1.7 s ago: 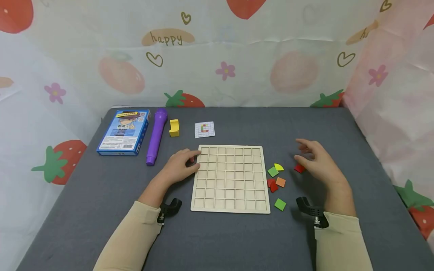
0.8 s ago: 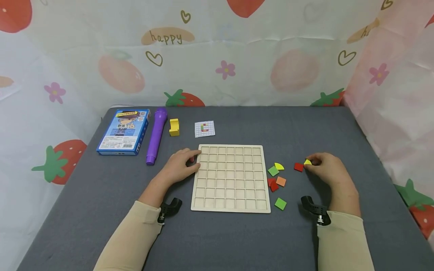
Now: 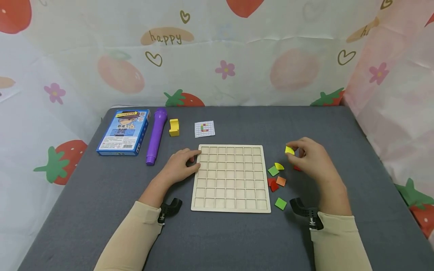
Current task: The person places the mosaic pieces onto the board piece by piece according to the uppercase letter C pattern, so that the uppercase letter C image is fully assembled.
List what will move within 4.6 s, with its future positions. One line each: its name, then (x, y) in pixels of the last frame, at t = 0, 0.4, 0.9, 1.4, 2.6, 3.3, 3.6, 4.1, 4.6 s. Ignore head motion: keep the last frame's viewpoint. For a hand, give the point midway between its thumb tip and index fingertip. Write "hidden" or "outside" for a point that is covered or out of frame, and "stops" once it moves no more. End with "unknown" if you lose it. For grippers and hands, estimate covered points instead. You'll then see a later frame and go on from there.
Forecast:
yellow quarter-circle tile: (290, 151) (273, 148) (249, 149) (240, 158) stops
red square tile: (297, 169) (297, 169) (297, 169) (297, 169) (297, 169) (297, 169) (297, 169) (299, 166) (297, 160)
right hand: (280, 150) (263, 148) (242, 149) (235, 157) (235, 157) (263, 147) (281, 151) (291, 164) (289, 159)

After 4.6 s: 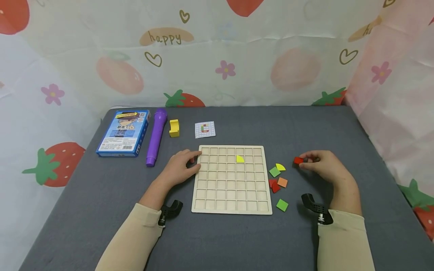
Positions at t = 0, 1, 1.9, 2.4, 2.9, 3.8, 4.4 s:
red square tile: (298, 160) (257, 142) (232, 159) stops
yellow quarter-circle tile: (280, 167) (280, 167) (280, 167) (280, 167) (280, 167) (279, 167) (290, 156)
right hand: (290, 160) (253, 144) (228, 158) (228, 157) (239, 150) (272, 163) (281, 155)

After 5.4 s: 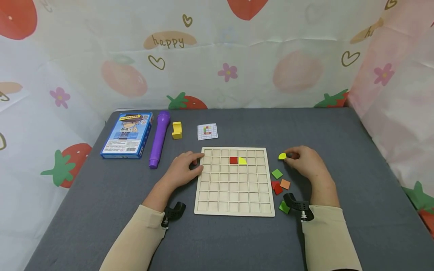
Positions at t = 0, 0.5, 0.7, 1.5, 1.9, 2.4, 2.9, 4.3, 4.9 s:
yellow quarter-circle tile: (282, 157) (272, 144) (264, 143) (234, 147) (225, 157) (224, 161) stops
right hand: (278, 155) (269, 145) (262, 144) (233, 148) (225, 156) (224, 160) (222, 160) (229, 154) (258, 153)

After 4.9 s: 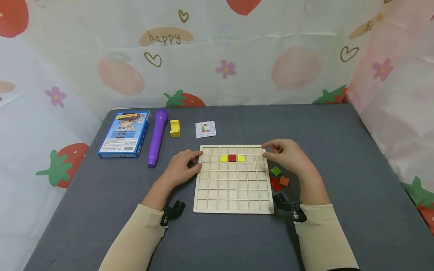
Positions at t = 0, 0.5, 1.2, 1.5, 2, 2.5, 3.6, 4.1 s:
green square tile: (275, 171) (275, 171) (274, 162) (265, 155) (242, 155) (224, 164) stops
right hand: (257, 150) (271, 165) (270, 160) (261, 154) (239, 155) (223, 163) (224, 162) (237, 160)

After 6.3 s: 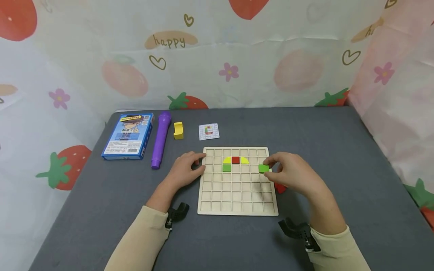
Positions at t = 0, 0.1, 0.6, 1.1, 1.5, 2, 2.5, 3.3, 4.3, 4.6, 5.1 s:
green square tile: (264, 169) (259, 167) (233, 175) (226, 178) stops
red quarter-circle tile: (277, 183) (277, 183) (277, 183) (277, 183) (277, 183) (277, 183) (278, 179) (279, 172) (268, 160) (247, 169) (229, 186)
right hand: (259, 168) (255, 167) (230, 174) (224, 177) (228, 175) (262, 171) (269, 170) (273, 168) (264, 161) (247, 170) (232, 185)

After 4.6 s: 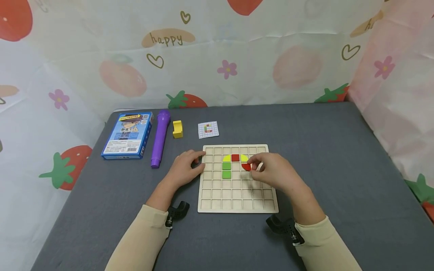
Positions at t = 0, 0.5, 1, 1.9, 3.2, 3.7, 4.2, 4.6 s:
red quarter-circle tile: (247, 167) (229, 184) stops
orange square tile: (288, 181) (288, 181) (288, 181) hidden (271, 165) (245, 174) (236, 185) (235, 184)
right hand: (247, 168) (231, 183) (226, 184) (262, 170) (265, 166) (242, 174) (234, 183) (234, 179)

